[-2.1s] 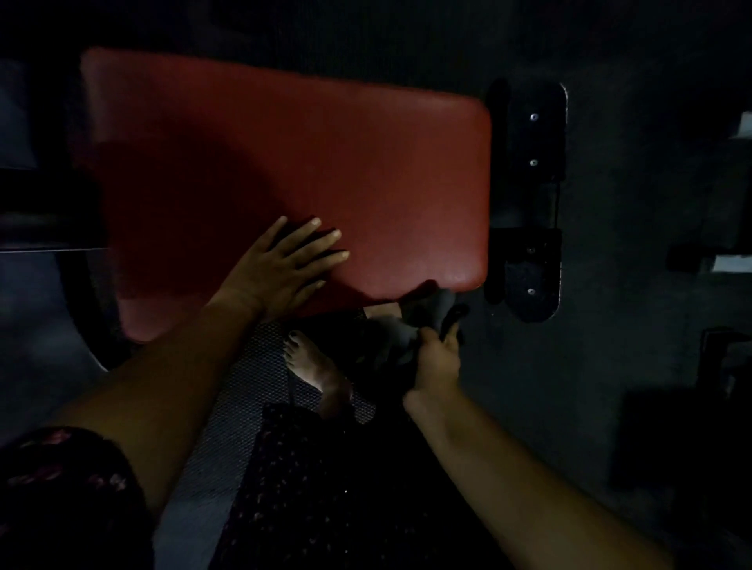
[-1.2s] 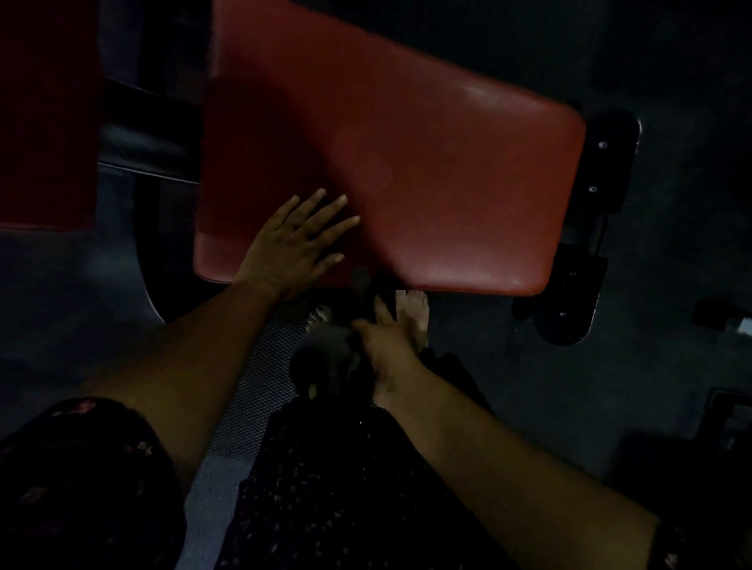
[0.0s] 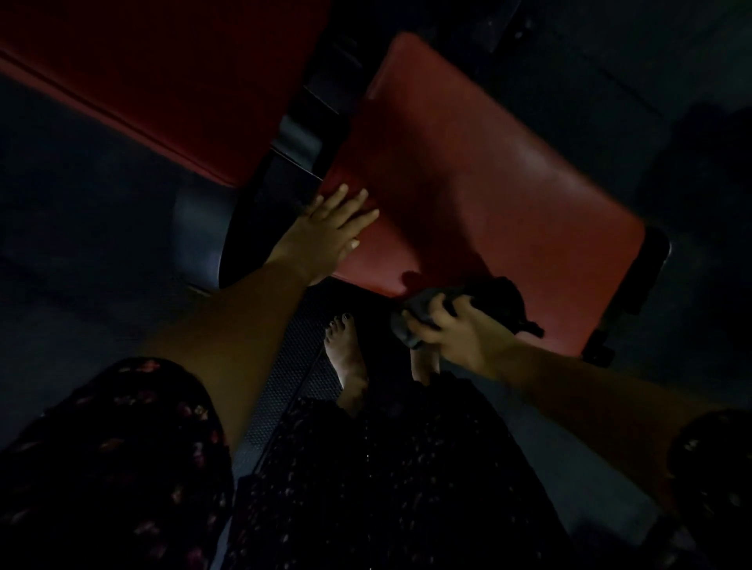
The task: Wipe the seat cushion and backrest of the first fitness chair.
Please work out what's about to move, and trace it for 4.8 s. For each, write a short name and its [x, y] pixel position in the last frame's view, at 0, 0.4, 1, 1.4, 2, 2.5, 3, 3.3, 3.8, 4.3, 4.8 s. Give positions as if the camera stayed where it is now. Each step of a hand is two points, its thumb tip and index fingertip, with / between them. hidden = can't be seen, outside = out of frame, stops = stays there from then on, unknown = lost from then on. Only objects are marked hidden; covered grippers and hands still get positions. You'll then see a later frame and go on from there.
dark gray cleaning cloth: [458, 309] [419, 306] [366, 125] [340, 142] [395, 80] [415, 57] [479, 108] [504, 92] outside hidden hidden
left hand: [354, 235]/[373, 201] [351, 233]/[368, 204] [411, 279]/[411, 232] [391, 286]/[390, 238] [407, 228]/[344, 174] [399, 241]/[369, 161] [386, 239]/[358, 150] [382, 181]/[358, 129] unknown
right hand: [446, 345]/[427, 318] [399, 347]/[380, 326] [361, 139]/[337, 119] [342, 159]/[318, 150] [381, 109]/[368, 85] [420, 67]/[387, 34] [459, 99]/[454, 68] [476, 98]/[463, 68] outside unknown

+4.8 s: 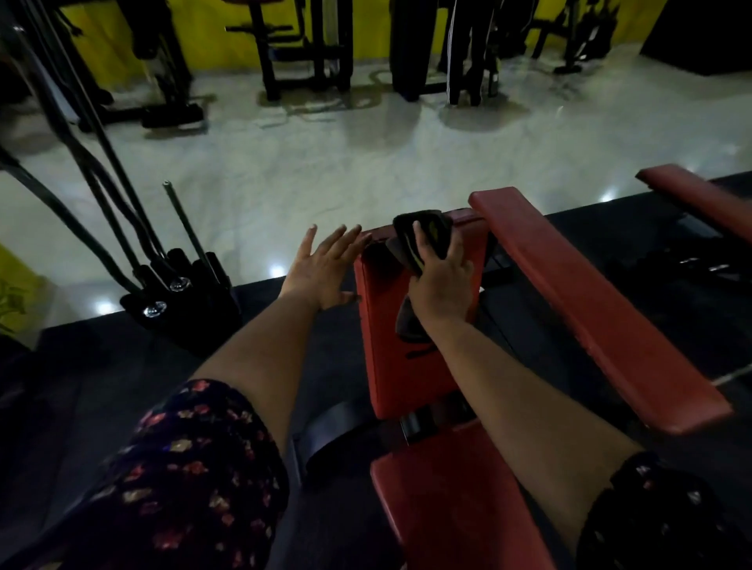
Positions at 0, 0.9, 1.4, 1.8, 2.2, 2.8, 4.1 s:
dark gray cleaning cloth: [421, 259] [395, 266] [393, 263] [474, 244] [483, 259] [406, 290] [459, 298]
left hand: [361, 293]/[364, 228] [378, 294]/[373, 228] [385, 294]/[381, 234] [389, 246]/[390, 228] [391, 237]/[397, 226] [397, 250]/[405, 237] [413, 261]/[428, 241]
right hand: [422, 274]/[416, 221] [389, 288]/[373, 257] [389, 283]/[371, 261] [465, 254]/[470, 221] [472, 253]/[481, 230] [396, 311]/[383, 286] [437, 298]/[457, 270]

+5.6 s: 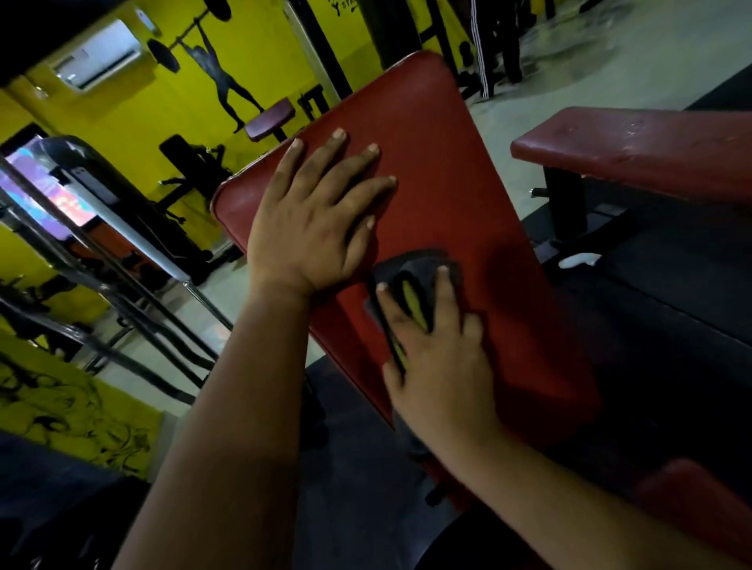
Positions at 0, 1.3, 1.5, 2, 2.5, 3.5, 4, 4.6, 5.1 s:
dark gray cleaning cloth: [414, 323] [523, 322] [451, 360] [457, 383] [561, 341] [416, 417] [551, 330] [454, 441] [520, 431]
left hand: [365, 208]/[378, 167] [396, 262]/[405, 186] [393, 263]/[400, 191] [390, 258]/[398, 188] [390, 260]/[397, 195] [394, 277]/[409, 220] [410, 291]/[399, 233] [413, 291]/[400, 236] [414, 301]/[415, 252]
right hand: [384, 368]/[383, 287] [485, 337]/[501, 265] [412, 410]/[412, 328] [472, 406]/[434, 398] [534, 361]/[536, 296] [422, 449]/[382, 431] [562, 373]/[516, 331] [423, 499]/[411, 419] [547, 462]/[500, 433]

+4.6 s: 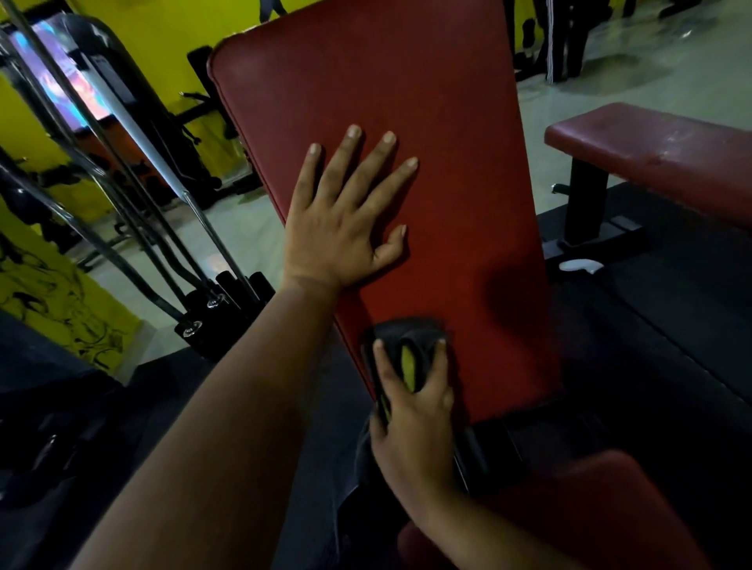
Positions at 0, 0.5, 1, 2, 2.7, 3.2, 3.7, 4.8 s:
dark gray cleaning cloth: [405, 376] [473, 386] [517, 398] [535, 395] [432, 459] [384, 498] [592, 419] [321, 7]
left hand: [401, 215]/[401, 151] [399, 225]/[412, 170] [401, 223]/[404, 170] [411, 240]/[418, 181] [422, 264]/[426, 191] [417, 259]/[420, 193] [407, 250]/[419, 191] [342, 169]/[327, 106]
right hand: [363, 423]/[370, 344] [490, 420]/[453, 384] [496, 393]/[534, 333] [550, 454]/[517, 403] [417, 441]/[474, 407] [377, 497]/[386, 450] [603, 349]/[598, 325] [274, 15]/[220, 19]

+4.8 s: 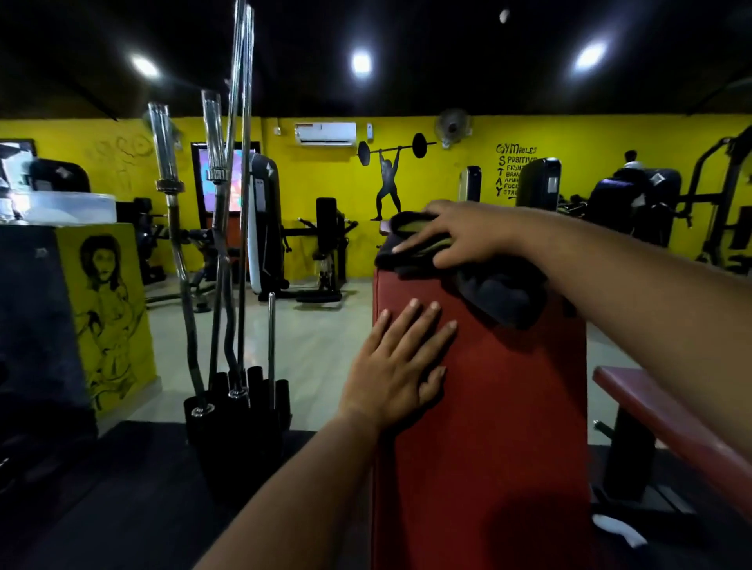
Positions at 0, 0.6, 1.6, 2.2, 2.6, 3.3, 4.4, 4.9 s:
dark gray cleaning cloth: [464, 264] [603, 278] [603, 392] [602, 481] [611, 477] [609, 550] outside outside
left hand: [435, 360]/[442, 315] [425, 362]/[439, 317] [510, 356]/[530, 305] [537, 537]/[548, 466] [544, 537]/[554, 472] [547, 536]/[564, 491] outside outside
right hand: [434, 259]/[397, 246] [539, 257]/[529, 241] [581, 321]/[582, 319] [584, 434]/[606, 394] [590, 434]/[611, 392] [593, 557]/[609, 505] outside unknown

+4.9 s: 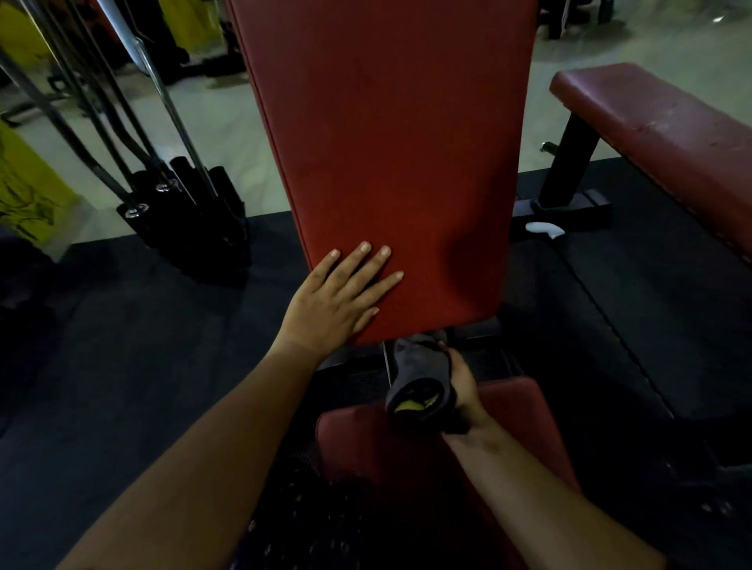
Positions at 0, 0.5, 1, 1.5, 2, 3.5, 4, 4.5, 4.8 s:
dark gray cleaning cloth: [424, 373] [384, 401] [369, 362] [380, 351] [345, 284] hidden hidden [305, 115] outside
left hand: [379, 306]/[400, 272] [359, 244]/[351, 189] [360, 200]/[342, 139] [358, 202]/[343, 141] [314, 104]/[321, 26] outside unknown

